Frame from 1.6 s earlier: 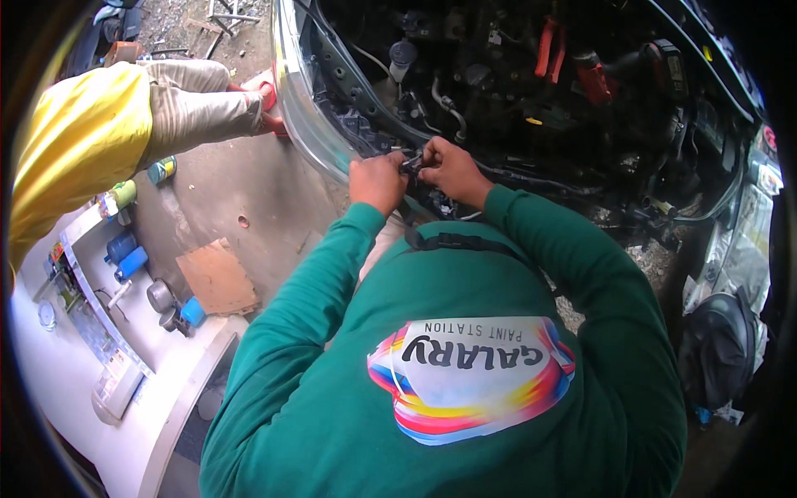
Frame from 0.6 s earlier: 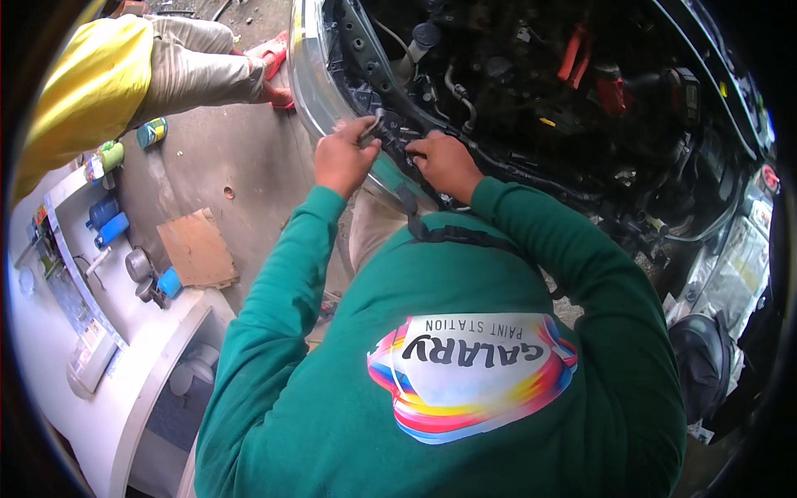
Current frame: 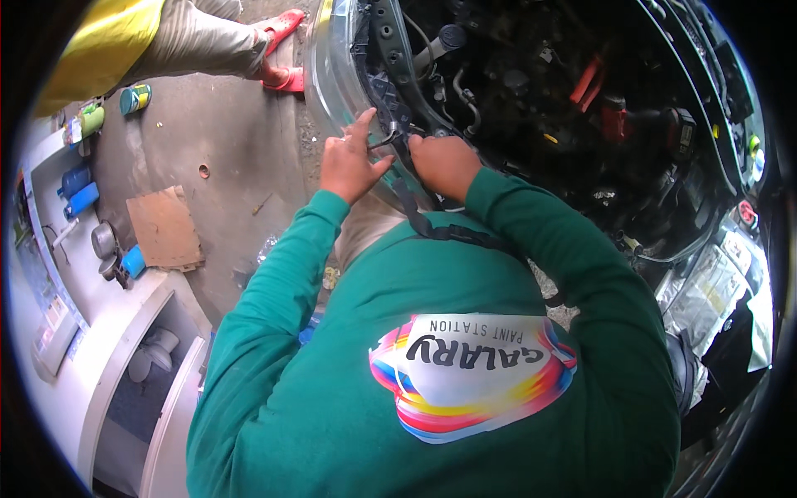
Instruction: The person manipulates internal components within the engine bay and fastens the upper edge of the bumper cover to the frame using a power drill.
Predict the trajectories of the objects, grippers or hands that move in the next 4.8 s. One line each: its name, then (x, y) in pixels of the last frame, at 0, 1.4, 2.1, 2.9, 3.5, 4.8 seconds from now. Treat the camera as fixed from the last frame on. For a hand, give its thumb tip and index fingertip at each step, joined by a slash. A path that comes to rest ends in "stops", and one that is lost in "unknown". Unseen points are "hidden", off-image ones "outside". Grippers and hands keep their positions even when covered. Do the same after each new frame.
small bent metal wrench: (385, 139) (382, 141) (395, 155) (404, 152) stops
left hand: (387, 158)/(370, 108) (385, 165)/(368, 110) (402, 165)/(401, 138) (413, 164)/(396, 148) (404, 157)/(397, 147) (401, 163)/(392, 152)
right hand: (420, 155)/(421, 152) (402, 159)/(409, 157) (437, 167)/(441, 161) (481, 163)/(486, 154) (408, 169)/(416, 167) (407, 166)/(414, 169)

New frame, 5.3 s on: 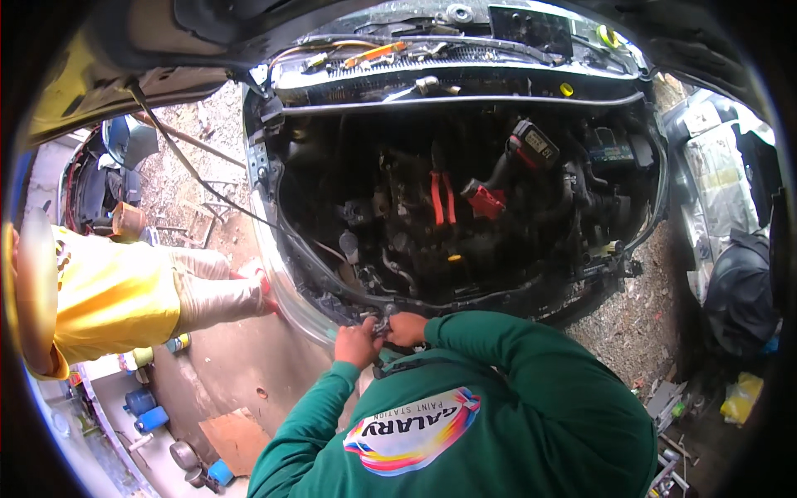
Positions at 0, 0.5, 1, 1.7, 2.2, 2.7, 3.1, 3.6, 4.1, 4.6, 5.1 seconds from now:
small bent metal wrench: (380, 329) (378, 329) (380, 320) (346, 301) (346, 231) (339, 97) (316, 66) (309, 66) (379, 300) (360, 329) (358, 338)
left hand: (378, 340)/(369, 335) (379, 337)/(367, 333) (376, 331)/(367, 326) (358, 308)/(346, 310) (360, 231)/(345, 232) (353, 97)/(342, 101) (329, 75)/(312, 72) (324, 76)/(310, 79) (382, 309)/(374, 303) (370, 339)/(356, 324) (370, 346)/(352, 331)
right hand: (384, 339)/(392, 336) (385, 341)/(394, 339) (383, 338)/(387, 336) (383, 336)/(389, 335) (375, 337)/(387, 332) (377, 335)/(391, 331) (398, 333)/(407, 332) (422, 308)/(425, 302) (388, 298)/(378, 290) (386, 330)/(381, 325) (383, 330)/(377, 325)

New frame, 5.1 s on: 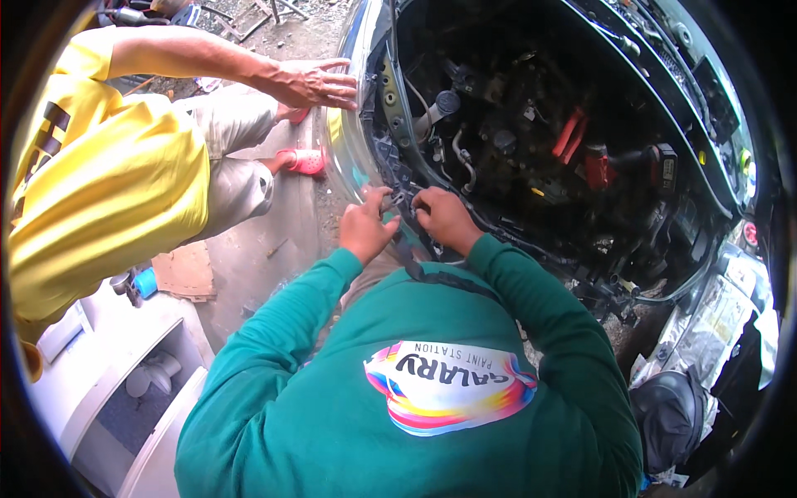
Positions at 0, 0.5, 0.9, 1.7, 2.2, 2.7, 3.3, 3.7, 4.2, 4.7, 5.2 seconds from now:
small bent metal wrench: (390, 204) (401, 232) hidden hidden hidden hidden hidden hidden hidden hidden hidden
left hand: (397, 221)/(388, 193) (402, 244)/(406, 217) (409, 254)/(418, 220) (411, 251)/(416, 216) (387, 262)/(392, 224) (396, 265)/(403, 230) (407, 243)/(422, 216) (411, 247)/(426, 223) (412, 246)/(420, 215) stops
right hand: (422, 211)/(418, 203) (424, 211)/(421, 205) (421, 211)/(420, 206) (419, 209)/(422, 202) (419, 214)/(425, 207) (415, 214)/(429, 211) (421, 210)/(426, 202) (415, 209)/(427, 201) (417, 213)/(431, 214) (418, 212)/(427, 202) (415, 209)/(430, 208)

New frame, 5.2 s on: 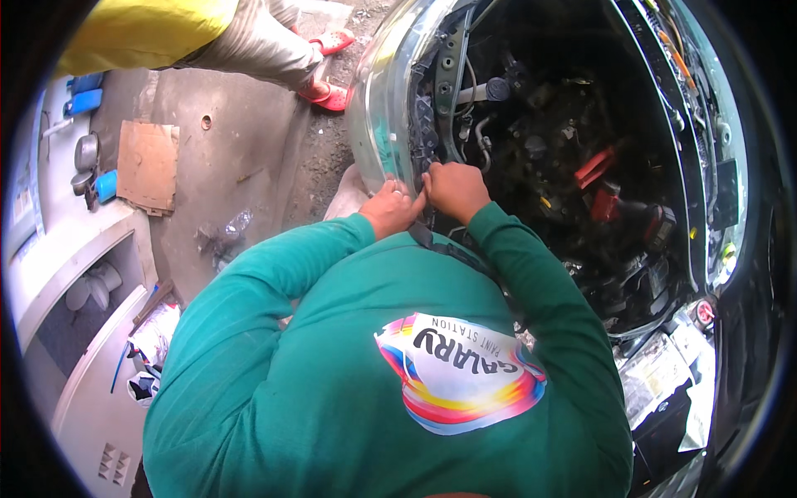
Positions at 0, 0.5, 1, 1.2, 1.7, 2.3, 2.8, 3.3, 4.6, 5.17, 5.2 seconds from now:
red and black cordless drill: (629, 213) (629, 213) (629, 213) (629, 213) (629, 213) (629, 213) (629, 213) (625, 210) (489, 235) (485, 229) (484, 229)
left hand: (405, 213)/(424, 187) (405, 211)/(424, 185) (403, 211)/(424, 189) (400, 209)/(418, 187) (398, 208)/(421, 186) (398, 205)/(416, 188) (399, 205)/(420, 186) (414, 184)/(416, 180) (408, 213)/(426, 200) (417, 208)/(433, 192) (417, 208)/(433, 193)
right hand: (426, 177)/(439, 181) (428, 177)/(442, 184) (428, 177)/(439, 185) (422, 178)/(434, 185) (423, 178)/(433, 186) (424, 183)/(435, 184) (532, 182)/(539, 175) (623, 213)/(625, 197) (485, 244)/(494, 225) (490, 242)/(492, 211) (490, 242)/(492, 211)

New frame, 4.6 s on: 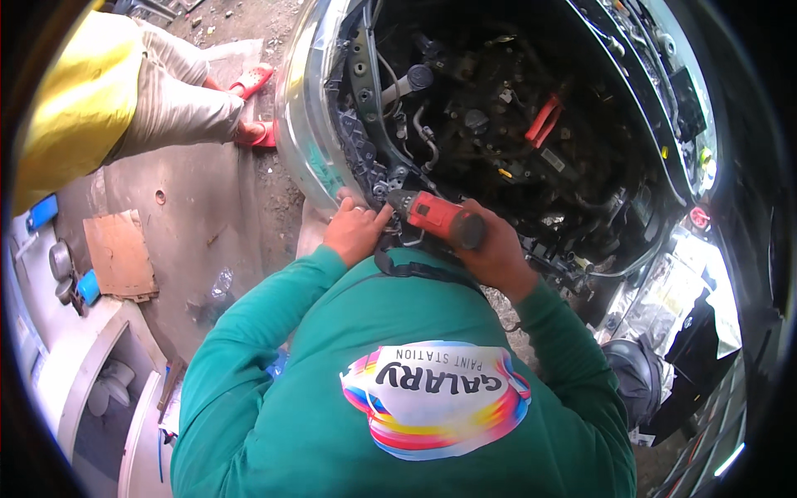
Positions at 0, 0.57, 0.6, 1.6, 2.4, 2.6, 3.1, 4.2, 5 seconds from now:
red and black cordless drill: (456, 229) (446, 226) (445, 227) (427, 221) (424, 227) (424, 226) (422, 227) (417, 223) (523, 269)
left hand: (372, 229)/(386, 209) (380, 221)/(390, 200) (380, 221)/(390, 200) (383, 222)/(379, 223) (385, 226)/(381, 227) (384, 225)/(379, 228) (383, 226)/(378, 223) (383, 225)/(378, 227) (363, 215)/(366, 177)
right hand: (454, 239)/(457, 218) (458, 237)/(449, 206) (458, 237)/(449, 206) (432, 233)/(424, 205) (430, 240)/(423, 215) (432, 242)/(424, 215) (429, 238)/(424, 213) (428, 224)/(423, 209) (511, 290)/(517, 256)

